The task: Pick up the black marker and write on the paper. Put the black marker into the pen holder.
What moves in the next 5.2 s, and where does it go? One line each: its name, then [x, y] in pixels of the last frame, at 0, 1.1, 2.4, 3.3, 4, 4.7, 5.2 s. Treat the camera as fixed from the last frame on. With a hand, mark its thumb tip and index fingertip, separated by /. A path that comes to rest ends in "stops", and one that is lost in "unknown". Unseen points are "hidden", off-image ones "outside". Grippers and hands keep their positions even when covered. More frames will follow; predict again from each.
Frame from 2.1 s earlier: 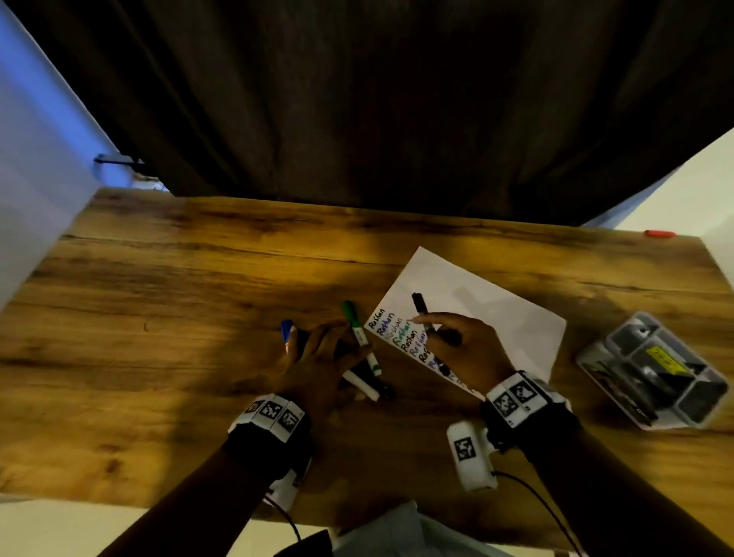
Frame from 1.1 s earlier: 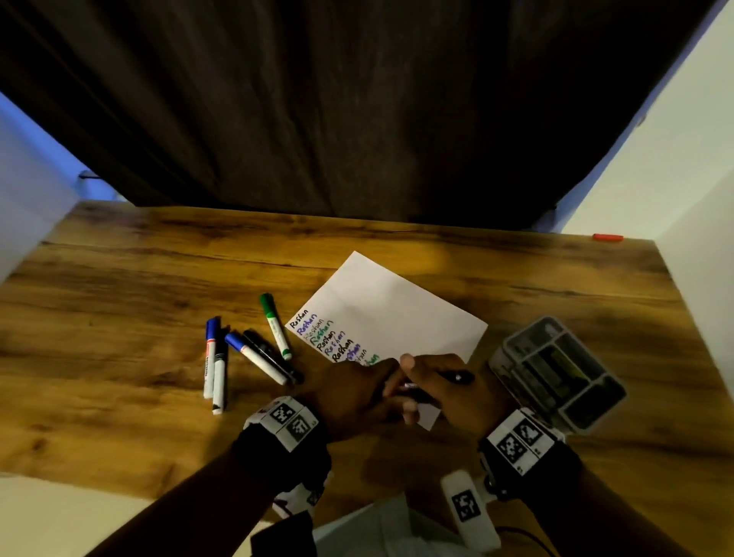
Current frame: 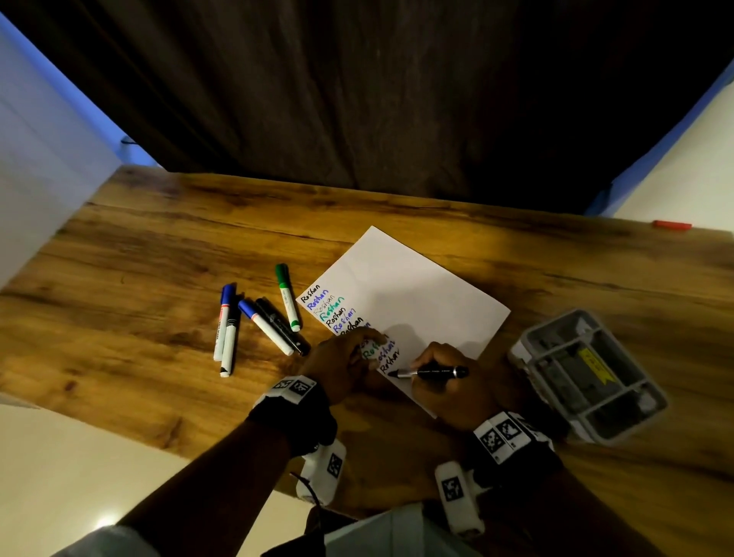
slim black marker: [430, 372] [433, 370] [439, 363] [438, 344] [380, 308] [439, 279] [532, 323]
left hand: [376, 361]/[383, 340] [377, 362]/[382, 342] [377, 360]/[383, 340] [373, 365]/[372, 316] [364, 333]/[353, 261] [413, 309]/[416, 266] [532, 342]/[537, 306]
right hand: [415, 381]/[418, 373] [418, 378]/[424, 369] [422, 372]/[429, 365] [419, 346]/[417, 341] [346, 307]/[339, 304] [415, 276]/[420, 295] [539, 349]/[543, 339]

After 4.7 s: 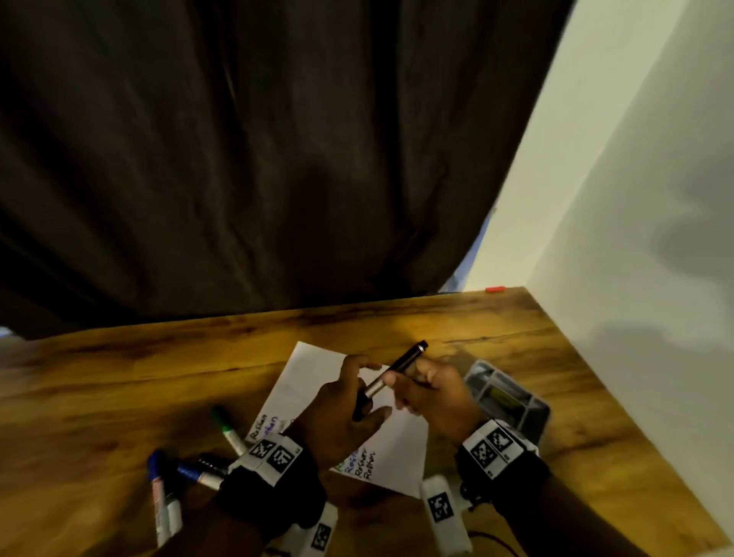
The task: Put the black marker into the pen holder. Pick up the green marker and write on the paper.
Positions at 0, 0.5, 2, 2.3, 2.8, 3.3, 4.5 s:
slim black marker: [393, 370] [460, 383] hidden [560, 399] stops
green-capped white marker: [231, 433] [231, 433] [231, 433] [231, 433] [231, 433] [249, 448] [425, 417]
left hand: [390, 401]/[380, 366] [478, 394]/[469, 368] [438, 394]/[427, 371] [292, 420]/[287, 401] [168, 473]/[169, 451] [218, 459]/[228, 418] [353, 446]/[349, 432]
right hand: [384, 374]/[391, 387] [479, 398]/[479, 390] [524, 366]/[544, 339] [355, 405]/[354, 402] [229, 455]/[245, 442] [238, 459]/[245, 449] [407, 399]/[395, 402]

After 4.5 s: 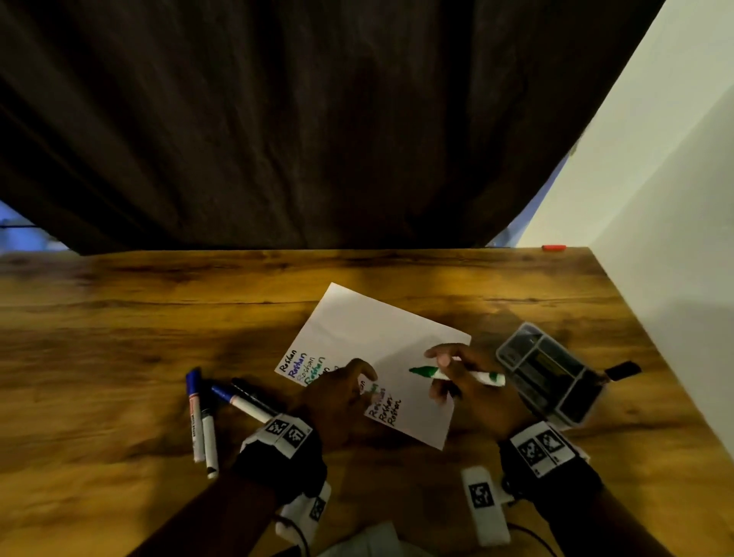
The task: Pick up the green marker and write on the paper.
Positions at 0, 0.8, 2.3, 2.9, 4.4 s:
green-capped white marker: [459, 374] [429, 407] [430, 408] [434, 404] [439, 397]
right hand: [442, 354]/[429, 356] [414, 418]/[413, 409] [423, 413]/[420, 411] [419, 411]/[422, 411] [425, 399]/[428, 399]

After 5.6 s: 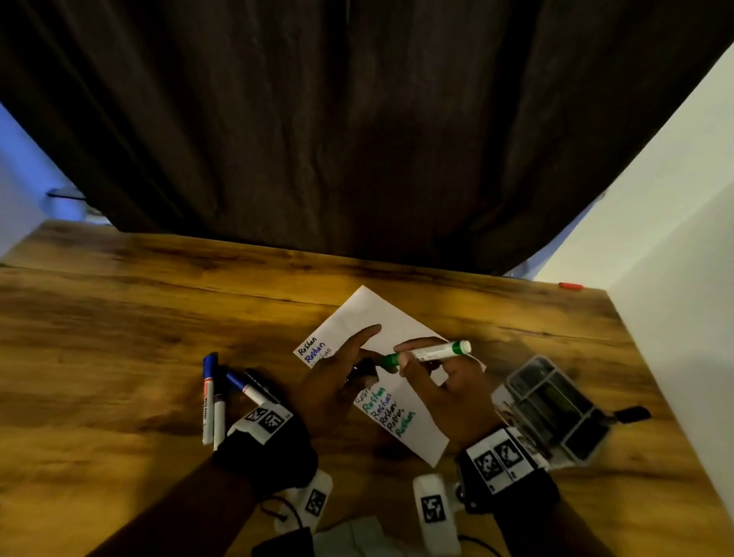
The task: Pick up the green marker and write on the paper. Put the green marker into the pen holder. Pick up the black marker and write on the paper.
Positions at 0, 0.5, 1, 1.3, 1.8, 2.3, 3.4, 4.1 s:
green-capped white marker: [427, 354] [404, 325] [408, 346] [455, 365] [593, 364] [574, 371] stops
left hand: [373, 376]/[377, 326] [365, 351]/[368, 298] [392, 349]/[399, 353] [464, 366]/[455, 358] [500, 348]/[497, 338] [487, 352]/[484, 340] [222, 363]/[233, 353] [239, 349]/[247, 343]
right hand: [404, 358]/[401, 364] [373, 335]/[375, 336] [408, 349]/[425, 358] [457, 369]/[455, 355] [598, 355]/[610, 375] [582, 361]/[587, 357] [288, 395]/[290, 390] [303, 388]/[307, 385]

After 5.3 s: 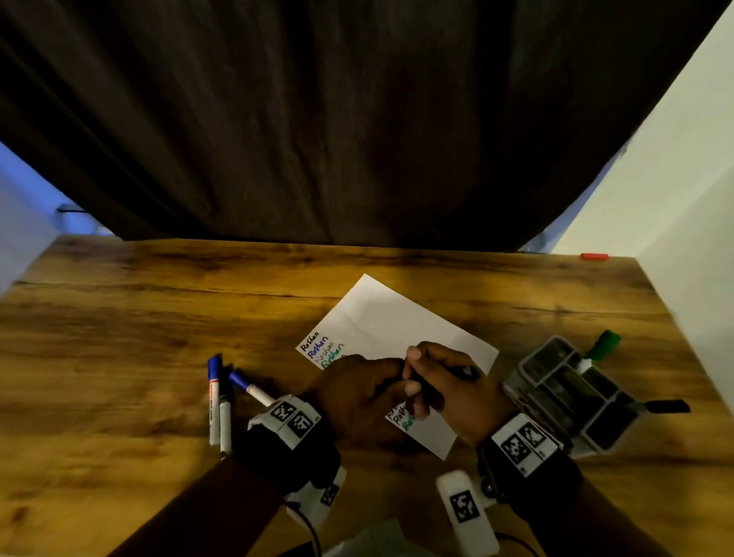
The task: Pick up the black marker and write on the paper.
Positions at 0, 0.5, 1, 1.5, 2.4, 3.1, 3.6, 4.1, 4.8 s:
thick black marker: [436, 374] [467, 415] [463, 419] [465, 420] [465, 420] [468, 414] [470, 412] stops
left hand: [414, 381]/[417, 386] [400, 408]/[394, 382] [402, 417]/[390, 371] stops
right hand: [412, 346]/[408, 378] [444, 416]/[439, 402] [444, 430]/[439, 420] [447, 428]/[442, 426] [443, 431]/[443, 427] [444, 426]/[443, 417] [453, 424]/[446, 416] [450, 424]/[450, 412] [453, 420]/[450, 410]

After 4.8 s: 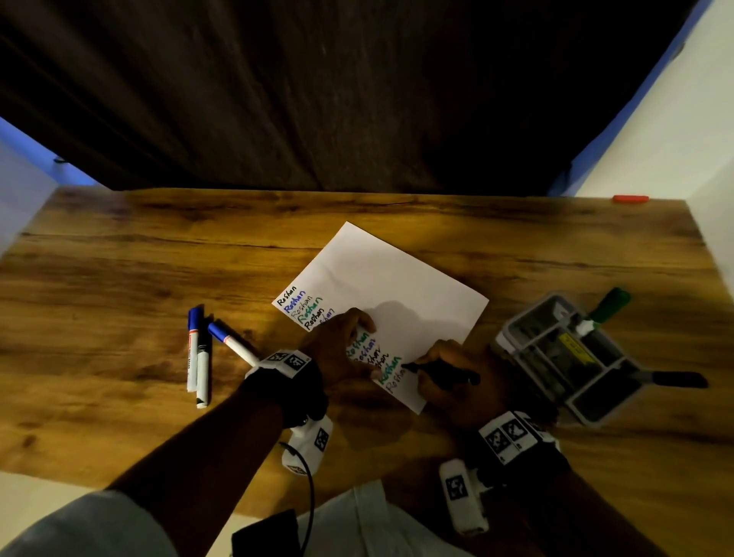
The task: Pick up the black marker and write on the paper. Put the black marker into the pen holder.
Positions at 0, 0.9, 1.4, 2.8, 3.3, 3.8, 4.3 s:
thick black marker: [443, 372] [407, 304] [356, 302] [539, 261] [573, 283] [565, 301] [565, 301]
left hand: [378, 372]/[370, 327] [368, 342]/[362, 300] [356, 342]/[357, 294] [547, 252]/[542, 240] [584, 302]/[581, 283] [543, 309]/[539, 265] [250, 296]/[248, 281]
right hand: [425, 381]/[427, 370] [400, 298]/[394, 320] [322, 308]/[330, 315] [665, 310]/[641, 312] [685, 316]/[670, 334] [640, 304]/[615, 325] [292, 333]/[293, 325]

